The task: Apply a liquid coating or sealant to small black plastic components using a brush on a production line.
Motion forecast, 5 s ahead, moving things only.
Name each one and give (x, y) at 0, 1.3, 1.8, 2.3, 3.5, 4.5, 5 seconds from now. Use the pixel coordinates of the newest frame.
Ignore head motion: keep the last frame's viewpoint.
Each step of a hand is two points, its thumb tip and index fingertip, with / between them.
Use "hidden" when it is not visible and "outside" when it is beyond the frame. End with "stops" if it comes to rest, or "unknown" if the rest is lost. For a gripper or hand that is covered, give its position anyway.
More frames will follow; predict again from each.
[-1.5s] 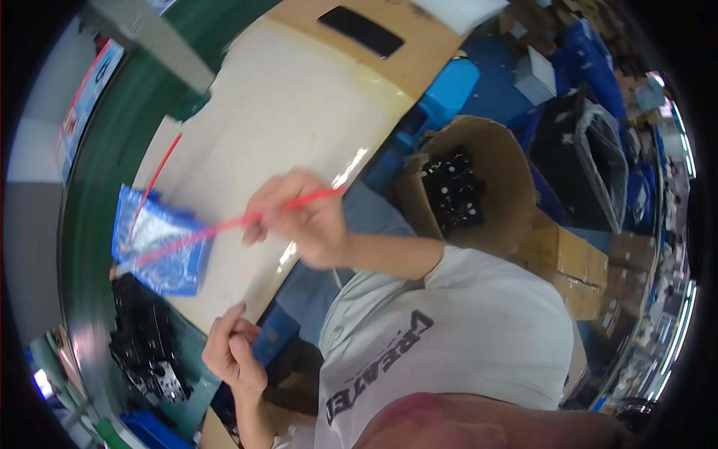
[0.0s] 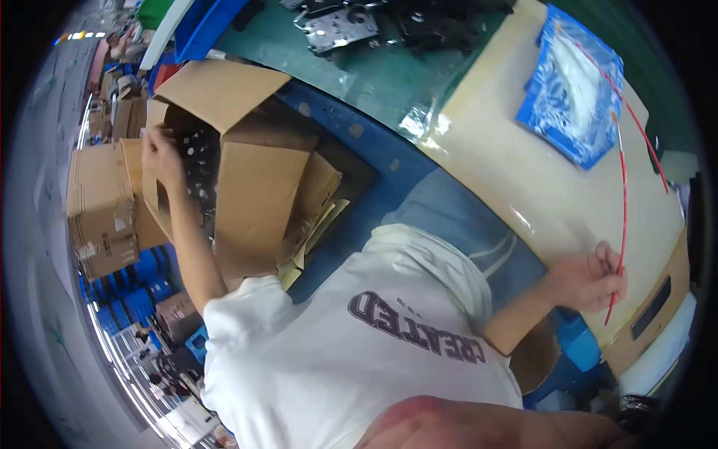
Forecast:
red-handled paintbrush: (624, 216) (613, 235) (623, 253) (623, 227) (616, 183) (557, 204) (549, 203)
black plastic gearbox housing: hidden hidden (178, 89) (444, 105) stops
left hand: (157, 134)/(166, 126) (225, 143)/(230, 145) (152, 78)/(148, 72) (462, 122)/(466, 120) (411, 118)/(445, 75) (412, 116)/(446, 84) unknown
right hand: (622, 279)/(614, 271) (610, 301)/(609, 292) (614, 316)/(618, 305) (622, 248)/(624, 242) (628, 202)/(621, 199) (603, 264)/(597, 253) (565, 235)/(573, 230)

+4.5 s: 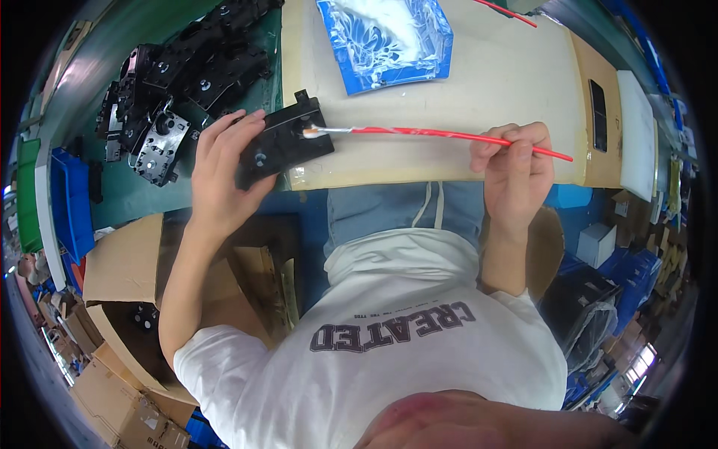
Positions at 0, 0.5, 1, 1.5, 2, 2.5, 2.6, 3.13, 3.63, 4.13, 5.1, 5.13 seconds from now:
red-handled paintbrush: (440, 134) (430, 144) (412, 169) (410, 179) (412, 181) (457, 150) (467, 145) (494, 65) (491, 74) (499, 72) (499, 77) (499, 79)
black plastic gearbox housing: (283, 140) (284, 140) (285, 140) (286, 141) (288, 142) (290, 145) (289, 145) (258, 158) (94, 170) hidden hidden hidden
right hand: (524, 143)/(511, 139) (467, 157)/(472, 146) (421, 182)/(426, 176) (412, 197)/(414, 194) (412, 192)/(410, 185) (459, 159)/(458, 150) (490, 150)/(495, 145) (541, 96)/(530, 91) (534, 107)/(529, 107) stops

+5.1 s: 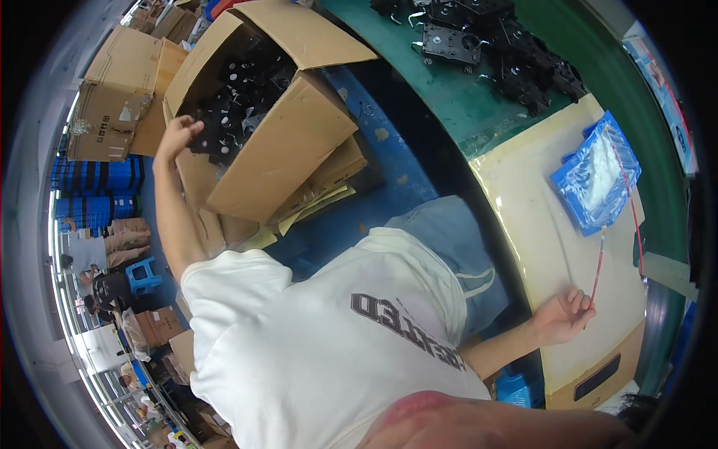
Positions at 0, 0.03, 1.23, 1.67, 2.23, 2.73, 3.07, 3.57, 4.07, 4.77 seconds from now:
red-handled paintbrush: (597, 275) (596, 276) (611, 240) (605, 230) (611, 251) (608, 258) (569, 233) (553, 230) (552, 228) (543, 224)
black plastic gearbox housing: (203, 130) (202, 128) (513, 139) (506, 140) (497, 141) stops
left hand: (200, 127)/(199, 128) (197, 121)/(197, 123) (500, 143)/(531, 117) (479, 140)/(525, 118) (472, 138)/(511, 121) (475, 140)/(513, 124) (473, 139)/(509, 122) (467, 138)/(494, 125) stops
right hand: (594, 311)/(590, 309) (594, 311)/(591, 308) (608, 255)/(613, 257) (602, 237)/(606, 239) (623, 282)/(618, 280) (612, 311)/(606, 301) (594, 292)/(588, 283) (571, 267)/(574, 265) (563, 257)/(569, 258) (530, 236)/(546, 231)

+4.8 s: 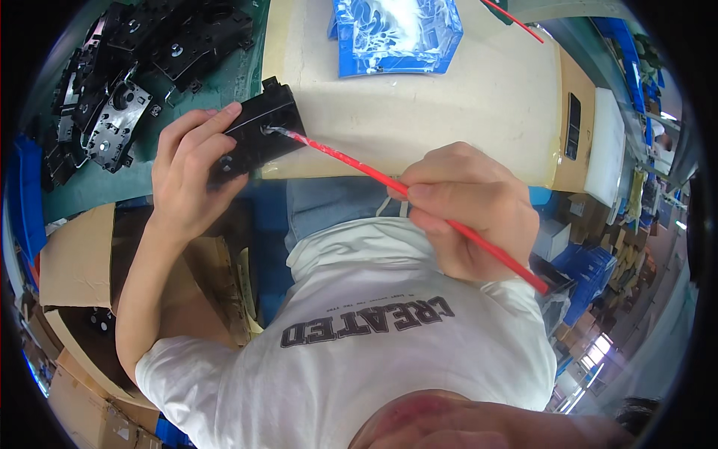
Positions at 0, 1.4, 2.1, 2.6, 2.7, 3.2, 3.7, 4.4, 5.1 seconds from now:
red-handled paintbrush: (398, 187) (474, 70) (494, 65) (502, 60) (501, 59) (498, 86) (483, 80) (478, 82) (490, 88)
black plastic gearbox housing: (254, 132) (52, 92) hidden hidden hidden hidden hidden hidden hidden
black plastic gearbox housing: hidden hidden hidden (153, 323) (152, 321) (141, 338) (65, 322) (290, 93) (290, 93)
left hand: (233, 163)/(228, 142) (78, 117)/(37, 120) (30, 265)/(29, 265) (167, 340)/(150, 328) (166, 338)/(146, 324) (150, 334)/(134, 332) (87, 314)/(58, 318) (312, 148)/(206, 103) (414, 284)/(348, 236)
right hand: (399, 211)/(411, 205) (524, 103)/(514, 99) (522, 105)/(517, 107) (528, 101)/(523, 106) (528, 102)/(522, 107) (521, 116)/(516, 111) (527, 120)/(518, 114) (512, 117)/(510, 113) (516, 113)/(510, 113)

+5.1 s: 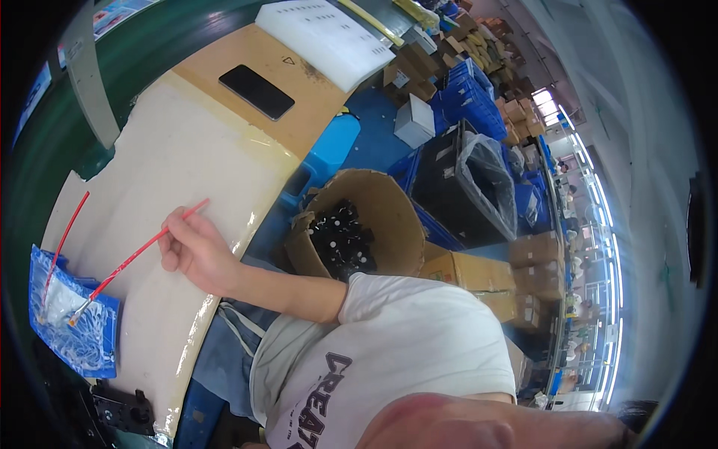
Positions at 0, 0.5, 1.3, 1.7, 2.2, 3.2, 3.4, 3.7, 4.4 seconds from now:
red-handled paintbrush: (136, 254) (133, 256) (133, 255) (133, 254) (138, 238) (139, 252) (126, 276) (104, 309) (100, 317)
black plastic gearbox housing: (121, 409) (121, 409) (121, 409) (121, 409) (121, 409) (129, 421) (139, 422) (142, 411) (137, 417)

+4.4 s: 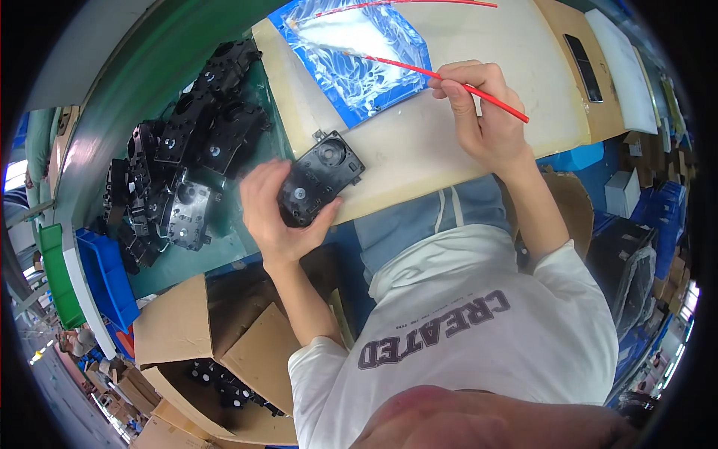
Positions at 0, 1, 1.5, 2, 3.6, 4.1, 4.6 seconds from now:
red-handled paintbrush: (432, 74) (459, 60) (438, 130) (435, 138) (451, 152) (437, 176) (442, 167)
left hand: (334, 193)/(291, 163) (328, 195)/(288, 176) (323, 195)/(292, 195) (324, 195)/(296, 196) unknown
right hand: (440, 86)/(444, 79) (527, 73)/(511, 72) (511, 107)/(496, 108) (480, 128)/(474, 123) (451, 161)/(447, 157) (442, 187)/(434, 180) (440, 180)/(433, 172)

